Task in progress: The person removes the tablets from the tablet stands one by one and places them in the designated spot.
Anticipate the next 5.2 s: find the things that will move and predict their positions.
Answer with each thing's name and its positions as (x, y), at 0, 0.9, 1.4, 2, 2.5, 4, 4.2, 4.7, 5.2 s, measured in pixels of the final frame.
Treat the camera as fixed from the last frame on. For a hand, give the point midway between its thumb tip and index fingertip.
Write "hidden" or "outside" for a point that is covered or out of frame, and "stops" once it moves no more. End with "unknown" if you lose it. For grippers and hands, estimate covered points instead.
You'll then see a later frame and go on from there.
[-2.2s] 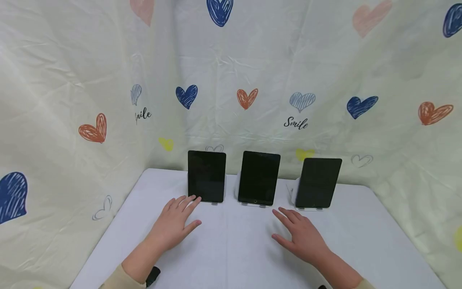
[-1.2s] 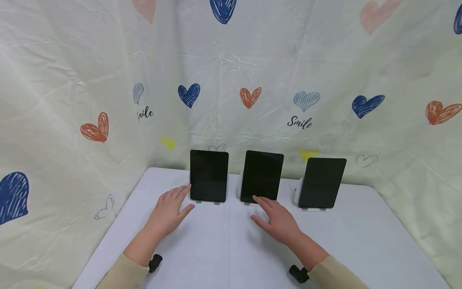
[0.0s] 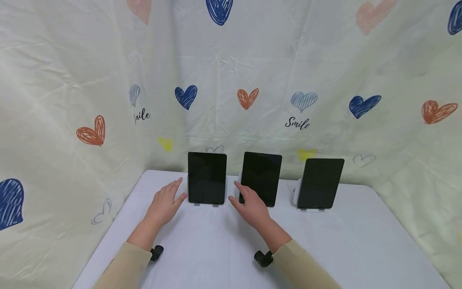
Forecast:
black tablet: (207, 178) (207, 178) (207, 178) (207, 180) (207, 180) (206, 190) (207, 193) (206, 207) (201, 223)
left hand: (189, 187) (195, 179) (196, 178) (193, 179) (193, 178) (191, 185) (191, 188) (190, 200) (186, 215)
right hand: (238, 191) (230, 179) (230, 179) (230, 180) (230, 179) (232, 186) (233, 189) (231, 202) (229, 218)

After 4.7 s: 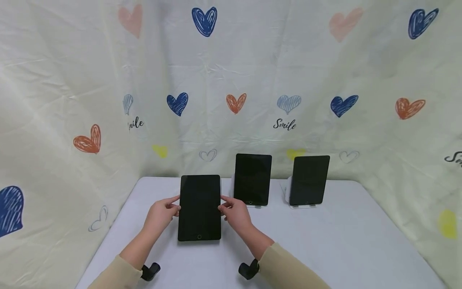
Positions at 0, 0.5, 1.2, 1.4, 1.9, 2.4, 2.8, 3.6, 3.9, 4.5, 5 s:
black tablet: (200, 207) (196, 223) (195, 239) stops
left hand: (184, 202) (182, 217) (181, 234) (181, 235) (181, 236) (181, 234) (184, 225) (201, 212) (209, 208) (219, 199) (230, 188)
right hand: (225, 202) (223, 218) (221, 235) (221, 235) (221, 237) (222, 235) (226, 227) (244, 215) (252, 210) (267, 198) (275, 187)

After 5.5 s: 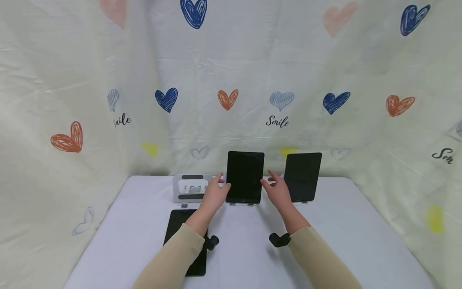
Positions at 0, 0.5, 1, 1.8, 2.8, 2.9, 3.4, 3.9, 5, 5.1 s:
black tablet: (245, 177) (245, 177) (245, 177) (246, 179) (247, 179) (248, 179) (247, 182) (248, 192) (245, 226) (245, 230)
left hand: (232, 178) (235, 174) (236, 173) (235, 175) (235, 175) (235, 175) (235, 177) (235, 186) (231, 220) (232, 223)
right hand: (271, 175) (270, 174) (268, 173) (269, 174) (271, 174) (271, 175) (272, 177) (273, 185) (270, 217) (270, 219)

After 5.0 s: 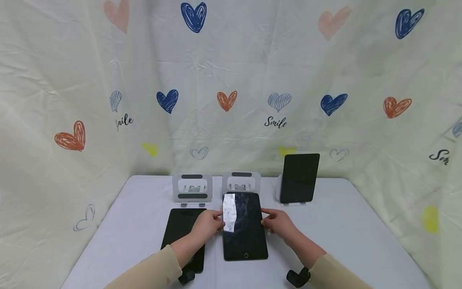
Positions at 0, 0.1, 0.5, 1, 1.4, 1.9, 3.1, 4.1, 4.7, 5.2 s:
black tablet: (243, 226) (243, 229) (245, 235) stops
left hand: (229, 219) (230, 222) (232, 230) (232, 233) (233, 230) (232, 222) (267, 190) (287, 173) stops
right hand: (268, 216) (268, 219) (270, 227) (269, 230) (269, 228) (275, 222) (308, 192) (324, 171) stops

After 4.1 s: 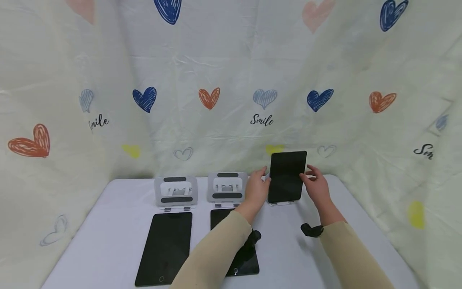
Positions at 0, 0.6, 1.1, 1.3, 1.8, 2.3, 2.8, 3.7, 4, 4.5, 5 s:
black tablet: (287, 177) (287, 177) (288, 178) (288, 178) (288, 178) (289, 189) (290, 202) (297, 225) (297, 232) (299, 236) (302, 237)
left hand: (274, 172) (277, 171) (277, 172) (277, 171) (275, 171) (275, 180) (276, 192) (281, 217) (280, 224) (280, 234) (283, 236)
right hand: (312, 169) (311, 171) (314, 172) (314, 172) (313, 172) (316, 182) (317, 195) (320, 218) (319, 223) (321, 227) (323, 228)

